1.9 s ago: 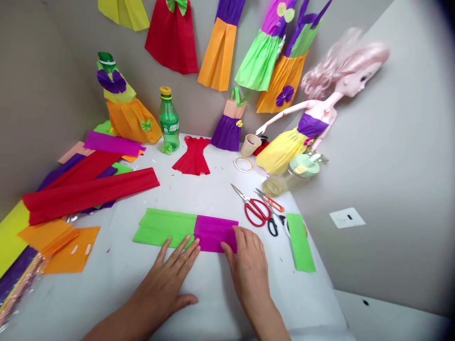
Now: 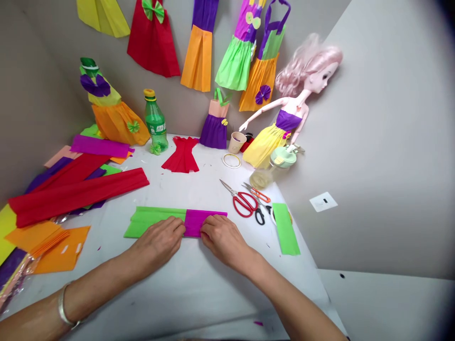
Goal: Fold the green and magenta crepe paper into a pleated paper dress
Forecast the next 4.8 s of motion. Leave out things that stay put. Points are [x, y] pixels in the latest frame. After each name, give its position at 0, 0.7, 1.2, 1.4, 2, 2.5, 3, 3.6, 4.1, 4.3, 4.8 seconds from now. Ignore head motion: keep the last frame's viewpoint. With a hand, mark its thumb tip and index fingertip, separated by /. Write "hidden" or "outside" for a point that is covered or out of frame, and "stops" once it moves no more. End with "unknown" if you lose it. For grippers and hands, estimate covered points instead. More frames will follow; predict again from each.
green and magenta crepe paper: [179, 222] [180, 221] [180, 222] [180, 222] [180, 222] [180, 225] [179, 234] stops
left hand: [177, 233]/[181, 240] [187, 224]/[187, 221] stops
right hand: [203, 233]/[205, 237] [201, 230]/[196, 232] [195, 225]/[189, 228] [209, 219]/[205, 221] [215, 225]/[208, 227] [213, 232]/[210, 234] [214, 252]/[212, 254] [164, 285]/[180, 238] [207, 267]/[215, 235] [173, 274]/[178, 240] [162, 280]/[172, 240]

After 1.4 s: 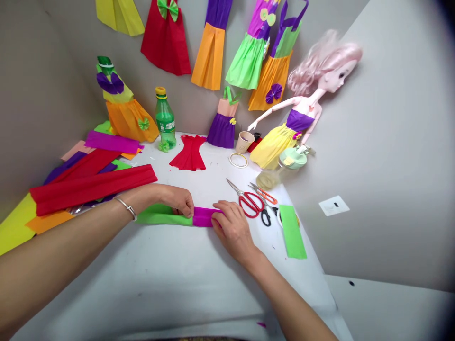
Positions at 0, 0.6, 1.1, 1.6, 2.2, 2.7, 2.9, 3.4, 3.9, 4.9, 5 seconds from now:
green and magenta crepe paper: [186, 219] [187, 218] [187, 222] [186, 230] [184, 227] [184, 228] [185, 228] [186, 229] [187, 230] stops
right hand: [215, 218]/[211, 219] [221, 224]/[214, 225] [219, 230]/[216, 232] [219, 250]/[217, 252] [169, 279]/[186, 234] [212, 264]/[221, 233] [179, 269]/[184, 236] [168, 274]/[178, 236] [161, 274]/[176, 234] [164, 269]/[179, 235] [163, 270]/[179, 236]

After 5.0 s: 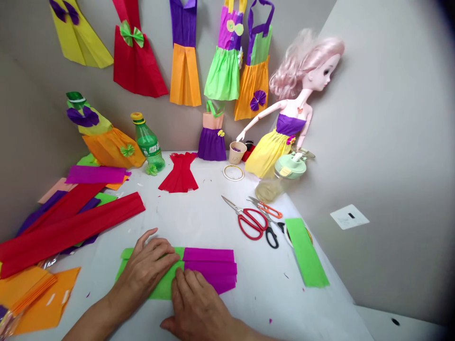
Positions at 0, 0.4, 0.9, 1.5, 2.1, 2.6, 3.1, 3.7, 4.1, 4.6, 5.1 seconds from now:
left hand: [172, 258]/[178, 261] [174, 257]/[180, 262] [173, 259]/[181, 261] [174, 258]/[181, 261] [136, 253]/[142, 257] [129, 252]/[139, 255] [147, 258]/[154, 247] [175, 253]/[177, 252] [174, 252]/[178, 251] [174, 256]/[176, 258] [174, 258]/[177, 260]
right hand: [153, 328]/[171, 277] [153, 324]/[173, 278] [156, 328]/[173, 279] [163, 298]/[178, 271] [162, 301]/[178, 270] [163, 300]/[177, 265] [164, 304]/[177, 263] [165, 311]/[176, 272] [194, 261]/[195, 244] [186, 266]/[194, 253] [189, 279]/[182, 268]

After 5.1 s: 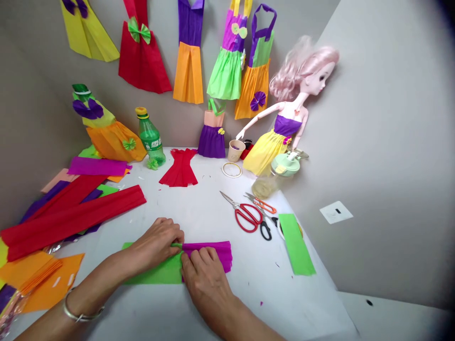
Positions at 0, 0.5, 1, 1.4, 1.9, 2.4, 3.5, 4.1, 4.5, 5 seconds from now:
green and magenta crepe paper: [177, 263] [177, 263] [173, 276] [173, 278] [175, 275] [175, 273] [179, 263] [179, 264] [179, 265] [183, 251]
left hand: [174, 247]/[177, 249] [175, 247]/[176, 252] [167, 266]/[175, 269] [167, 271]/[173, 275] [169, 262]/[177, 263] [173, 256]/[179, 259] [169, 246]/[187, 224] [169, 251]/[182, 253] [172, 248]/[184, 251] [185, 235]/[193, 222]
right hand: [188, 266]/[183, 255] [196, 266]/[193, 274] [223, 254]/[214, 266] [194, 265]/[192, 275] [182, 261]/[188, 267] [189, 259]/[186, 262] [194, 246]/[193, 251] [184, 306]/[195, 318] [178, 302]/[181, 311] [177, 288]/[179, 278]

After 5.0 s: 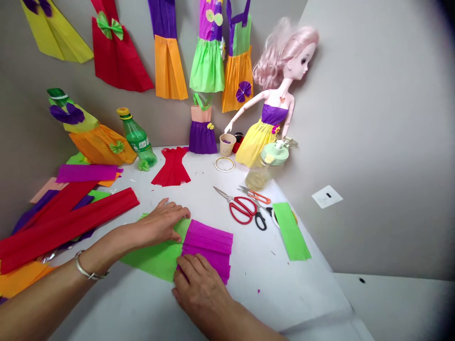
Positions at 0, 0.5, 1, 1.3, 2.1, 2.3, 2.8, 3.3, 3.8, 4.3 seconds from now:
left hand: [181, 232]/[187, 219] [174, 239]/[180, 241] [173, 239]/[178, 241] [173, 239]/[176, 241] [172, 243]/[178, 245] [170, 251]/[180, 246] [172, 273]/[178, 248] [174, 274]/[180, 247] [177, 271]/[184, 246] [179, 283]/[183, 247]
right hand: [174, 284]/[175, 274] [192, 254]/[186, 247] [200, 243]/[196, 247] [201, 242]/[198, 249] [198, 245]/[198, 254] [198, 247]/[198, 257] [149, 299]/[176, 248] [205, 262]/[199, 250] [215, 250]/[210, 259] [176, 269]/[186, 236]

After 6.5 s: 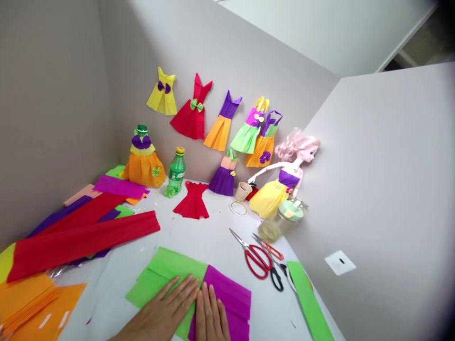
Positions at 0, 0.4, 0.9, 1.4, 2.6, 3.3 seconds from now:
green and magenta crepe paper: [195, 296] [190, 295] [190, 295] [196, 300] [191, 299] [188, 281]
left hand: [177, 336]/[200, 292] outside/[200, 292] outside/[200, 295] [198, 288]/[195, 292] [201, 285]/[199, 274] [206, 276]/[201, 270]
right hand: [196, 316]/[198, 291] [191, 336]/[206, 298] outside/[242, 318] outside/[196, 324] outside/[200, 308] [225, 325]/[216, 310]

